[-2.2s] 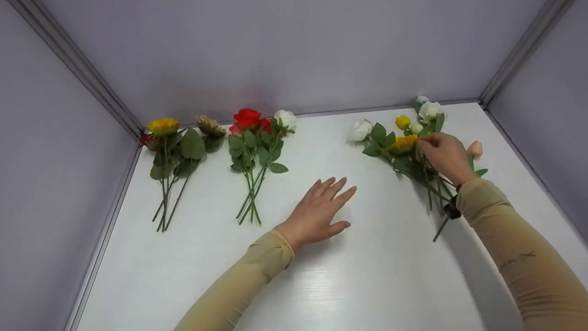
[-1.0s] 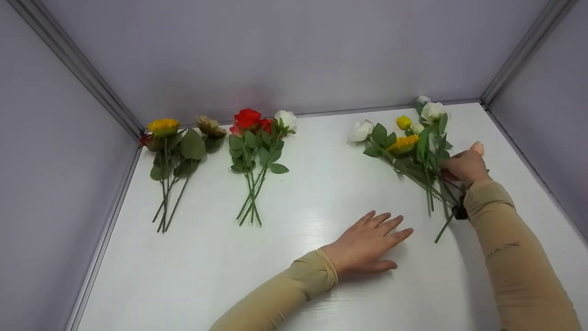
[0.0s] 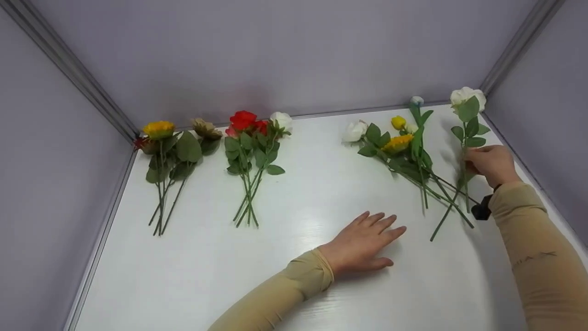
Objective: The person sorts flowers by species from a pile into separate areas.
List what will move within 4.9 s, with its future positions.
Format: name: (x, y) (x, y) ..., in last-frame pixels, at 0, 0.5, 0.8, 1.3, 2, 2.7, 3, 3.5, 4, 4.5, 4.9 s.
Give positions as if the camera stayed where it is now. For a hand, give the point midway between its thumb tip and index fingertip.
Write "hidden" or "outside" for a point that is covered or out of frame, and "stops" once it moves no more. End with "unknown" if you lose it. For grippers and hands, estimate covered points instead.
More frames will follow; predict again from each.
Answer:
cream-white rose: (466, 140) (405, 124) (355, 133) (325, 144) (304, 150) (264, 156) stops
left hand: (398, 243) (372, 208) (344, 197) (324, 208) (302, 202) (264, 196) (264, 197) (284, 188) (339, 209) (384, 227) (386, 233)
right hand: (457, 152) (403, 145) (352, 155) (322, 165) (304, 169) (303, 183) (304, 185) (330, 171) (397, 145) (426, 149) (421, 158)

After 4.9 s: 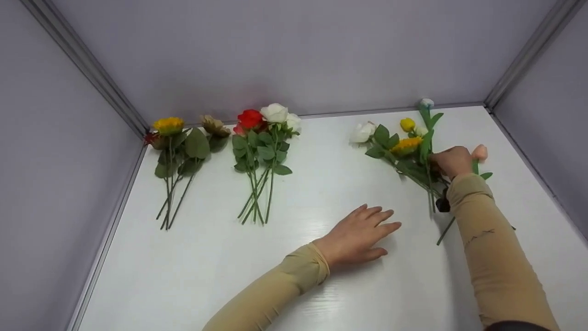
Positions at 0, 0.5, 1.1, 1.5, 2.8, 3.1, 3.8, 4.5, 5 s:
blue-white tulip: (427, 145) (440, 143) (378, 137) (325, 158) (331, 158) (336, 161) stops
yellow tulip: (408, 125) (408, 125) (408, 125) (408, 125) (408, 125) (408, 125) (408, 125) (408, 125) (425, 155)
left hand: (392, 236) (388, 232) (349, 183) (325, 169) (333, 172) (337, 173) (336, 176) (363, 185) (398, 232)
right hand: (429, 161) (444, 156) (383, 174) (334, 202) (354, 203) (364, 207) (368, 204) (435, 153) (432, 165)

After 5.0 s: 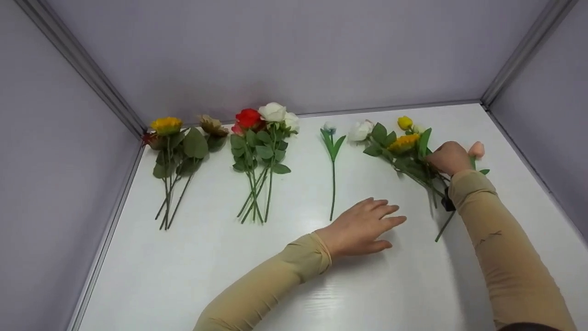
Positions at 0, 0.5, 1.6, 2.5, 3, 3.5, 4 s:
yellow tulip: (423, 153) (427, 149) (371, 140) (329, 153) (333, 158) (332, 165) (340, 172)
left hand: (396, 229) (397, 235) (356, 201) (330, 207) (320, 209) unknown
right hand: (429, 162) (433, 161) (366, 153) (328, 167) (339, 164) (336, 170) (372, 155)

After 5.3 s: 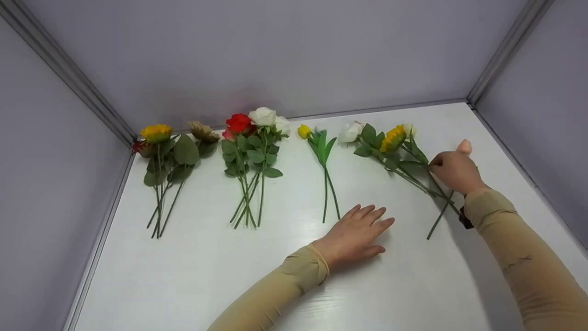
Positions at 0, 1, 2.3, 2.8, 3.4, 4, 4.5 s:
yellow sunflower: (415, 161) (400, 126) (308, 152) (285, 150) (181, 155) (181, 165) (181, 163)
left hand: (388, 232) (363, 209) (317, 201) (288, 196) (184, 193) (181, 199) (180, 187)
right hand: (430, 165) (399, 135) (309, 164) (290, 163) (251, 198) (245, 209) (260, 203)

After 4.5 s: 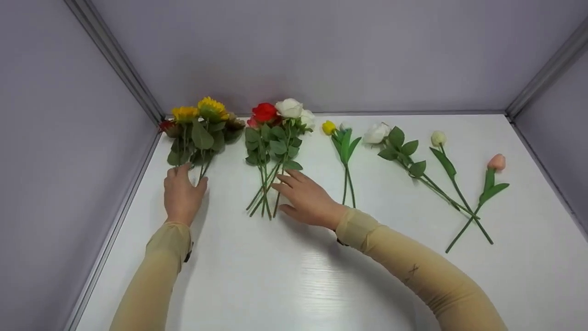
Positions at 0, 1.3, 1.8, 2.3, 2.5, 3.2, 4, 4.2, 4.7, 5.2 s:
pure white rose: (407, 160) (407, 160) (408, 161) (408, 164) (404, 167) (388, 142) (336, 148) (335, 148) (331, 149) (265, 134)
left hand: (202, 170) (390, 242) (411, 253) (407, 249) (405, 246) (362, 185) (338, 171) (338, 170) (330, 172) (261, 159)
right hand: (277, 194) (442, 187) (449, 201) (448, 204) (444, 206) (394, 194) (338, 204) (336, 207) (328, 209) (299, 203)

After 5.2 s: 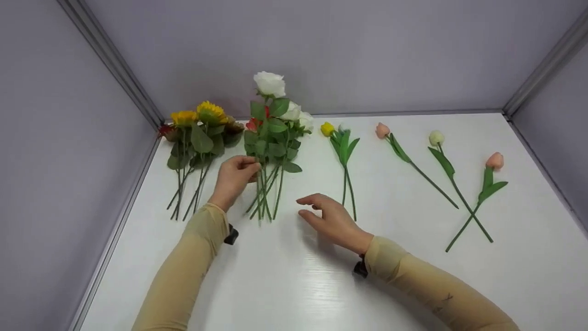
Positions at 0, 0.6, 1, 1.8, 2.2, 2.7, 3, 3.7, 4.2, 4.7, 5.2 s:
pure white rose: (264, 137) (252, 142) (264, 148) stops
pink tulip: (413, 164) (413, 164) (413, 164) (413, 164) (413, 164) (416, 158) (415, 158) (381, 137) (345, 151) (341, 153) (346, 164)
left hand: (261, 162) (250, 164) (260, 167) (317, 172) (370, 215) (392, 239) (387, 233) (360, 199) (348, 207) (332, 207) (325, 217)

